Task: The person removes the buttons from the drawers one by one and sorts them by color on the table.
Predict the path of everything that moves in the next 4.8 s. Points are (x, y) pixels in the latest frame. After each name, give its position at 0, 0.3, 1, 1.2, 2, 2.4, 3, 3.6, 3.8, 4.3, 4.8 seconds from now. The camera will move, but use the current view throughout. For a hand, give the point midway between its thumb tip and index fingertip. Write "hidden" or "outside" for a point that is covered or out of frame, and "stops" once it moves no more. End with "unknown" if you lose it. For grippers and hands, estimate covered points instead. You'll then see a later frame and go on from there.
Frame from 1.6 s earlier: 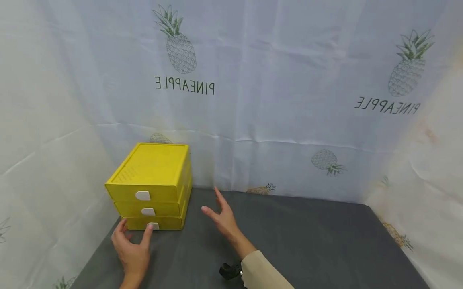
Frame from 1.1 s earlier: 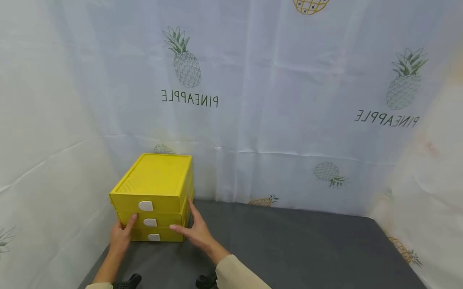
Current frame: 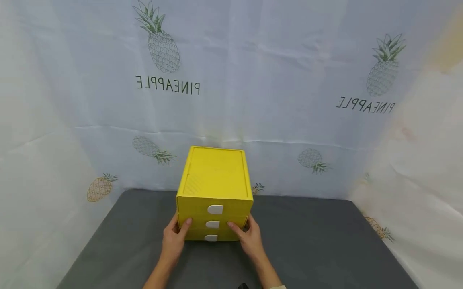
yellow three-drawer cabinet: (215, 193) (243, 193) (252, 196) (252, 195) (253, 192) stops
yellow drawer with white handle: (215, 207) (244, 204) (253, 207) (253, 206) (254, 201) (255, 201) (255, 201) (255, 201) (254, 201) (255, 203) (256, 211)
yellow drawer with white handle: (213, 222) (242, 220) (251, 221) (251, 221) (251, 216) stops
left hand: (185, 213) (213, 210) (223, 216) (223, 215) (223, 214) (214, 203) (247, 203) (252, 204) (252, 203) (253, 207) (254, 223)
right hand: (231, 217) (259, 218) (269, 222) (268, 222) (269, 220) (277, 220) (280, 217) (292, 198) (288, 184) (284, 182) (284, 182)

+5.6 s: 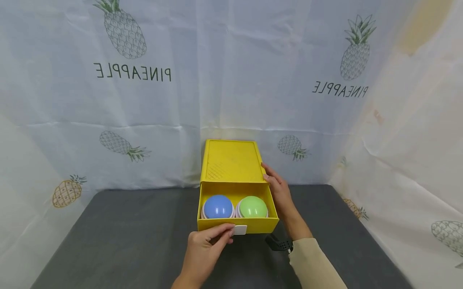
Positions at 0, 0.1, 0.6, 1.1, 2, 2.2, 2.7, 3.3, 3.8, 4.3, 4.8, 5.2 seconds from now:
green button with white base: (252, 209) (253, 209) (253, 209) (255, 208) (255, 208) (255, 207) (256, 206) (231, 187) (178, 187) (179, 199) (179, 207) (179, 207)
left hand: (235, 233) (235, 233) (247, 207) (260, 206) (261, 207) (261, 206) (261, 207) (229, 184) (171, 182) (173, 193) (173, 202) (171, 204)

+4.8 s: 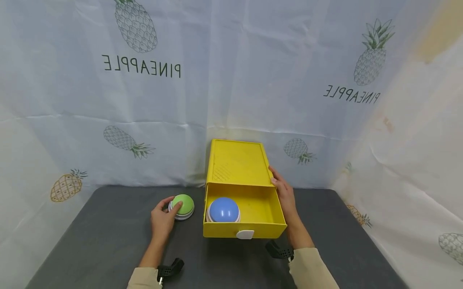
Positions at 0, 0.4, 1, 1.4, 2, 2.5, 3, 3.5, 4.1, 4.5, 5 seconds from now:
green button with white base: (182, 206) (182, 207) (183, 204) (188, 194) (189, 192) stops
blue button with white base: (224, 211) (224, 211) (224, 211) (224, 211) (224, 211) (224, 211) (225, 210) (227, 210) (228, 210) (226, 209) (224, 202)
left hand: (176, 201) (174, 203) (182, 204) (187, 195) (186, 184) (221, 192) (237, 207) (234, 209) (238, 211) (237, 213) (233, 202)

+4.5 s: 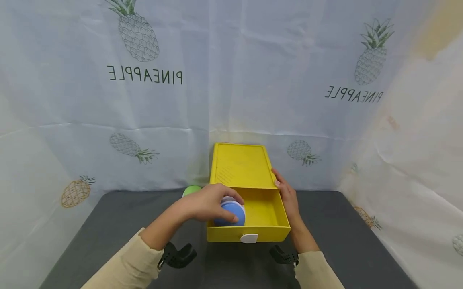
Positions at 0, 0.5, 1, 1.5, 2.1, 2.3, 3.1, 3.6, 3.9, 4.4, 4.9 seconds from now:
blue button with white base: (230, 213) (228, 205) (187, 183) (170, 198) (173, 210) (179, 214) (187, 220) (189, 216) (190, 216) stops
left hand: (239, 216) (236, 205) (182, 176) (163, 190) (167, 204) (172, 207) (182, 213) (186, 209) (187, 208) (187, 209) (192, 225)

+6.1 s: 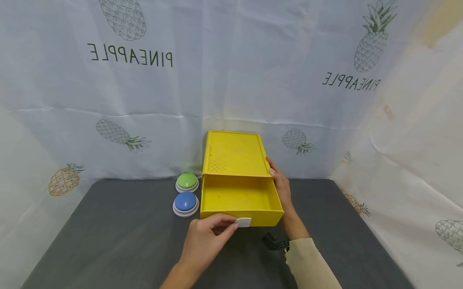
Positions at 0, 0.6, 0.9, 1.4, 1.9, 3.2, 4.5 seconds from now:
yellow drawer with white handle: (241, 202) (238, 192) (235, 186) stops
yellow drawer with white handle: hidden (235, 201) (235, 201) (235, 201) (234, 198) (235, 211) (236, 218)
green button with white base: hidden hidden hidden hidden hidden (247, 208) (251, 216)
left hand: (238, 227) (233, 201) (231, 190) (227, 197) (230, 204) (231, 226) (255, 216)
right hand: (270, 164) (270, 163) (271, 167) (266, 177) stops

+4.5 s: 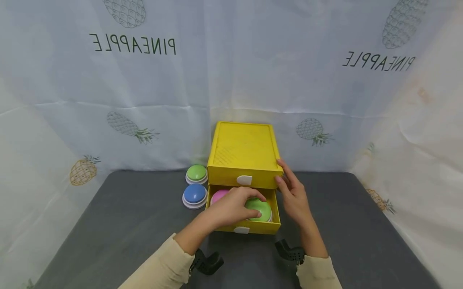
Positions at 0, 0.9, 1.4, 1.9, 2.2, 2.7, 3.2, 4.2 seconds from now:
green button with white base: (258, 211) (258, 212) (261, 211) (262, 210) (263, 210) (238, 194) (179, 184) (168, 190)
left hand: (263, 211) (261, 210) (264, 208) (268, 206) (269, 207) (241, 193) (175, 180) (161, 185)

